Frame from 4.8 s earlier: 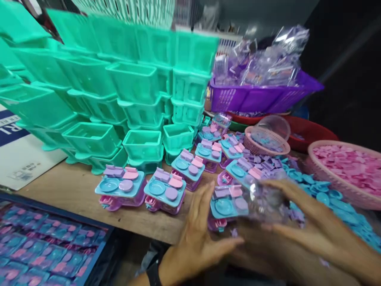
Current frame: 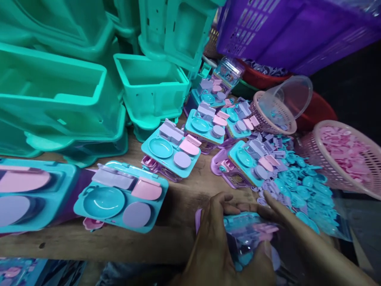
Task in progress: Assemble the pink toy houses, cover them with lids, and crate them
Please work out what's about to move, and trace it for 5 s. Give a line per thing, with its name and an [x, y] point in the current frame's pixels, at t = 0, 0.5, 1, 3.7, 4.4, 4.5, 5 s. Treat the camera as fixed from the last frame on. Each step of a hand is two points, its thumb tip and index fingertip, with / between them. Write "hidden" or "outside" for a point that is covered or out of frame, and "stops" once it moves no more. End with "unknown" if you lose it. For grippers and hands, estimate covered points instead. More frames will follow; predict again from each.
clear plastic lid: [257, 242] [259, 250] [261, 252] hidden hidden hidden hidden
right hand: [258, 196]/[241, 205] [250, 204]/[244, 212] [248, 199]/[246, 213] outside outside outside outside

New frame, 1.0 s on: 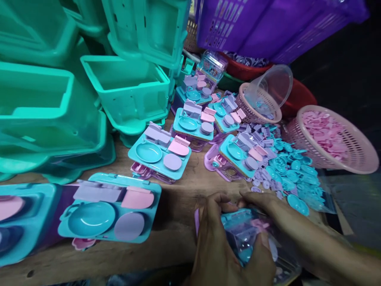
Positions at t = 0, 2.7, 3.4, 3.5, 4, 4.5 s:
smartphone: hidden [363, 268] outside [296, 283] outside outside
left hand: [258, 239]/[225, 196] outside/[353, 276] [268, 257]/[305, 254] [261, 249]/[295, 241] outside/[324, 272] [271, 263]/[326, 276]
right hand: [242, 192]/[242, 205] outside/[371, 269] outside outside outside outside

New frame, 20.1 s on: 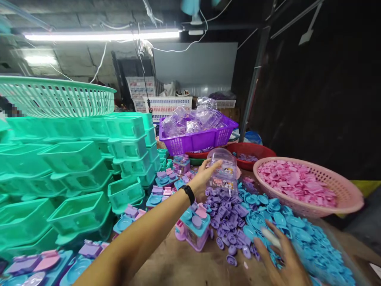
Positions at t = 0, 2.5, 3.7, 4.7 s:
pink toy house with teal top: [86, 264] [86, 264] [86, 264] [78, 284]
clear plastic lid: [222, 172] [215, 199] stops
clear plastic lid: hidden [207, 120] [179, 259] outside
left hand: [222, 160]/[217, 159] [212, 121]/[211, 115] [153, 232]/[160, 241] outside/[67, 260]
right hand: [258, 238]/[265, 219] [243, 185]/[247, 175] outside/[192, 231] outside/[185, 256]

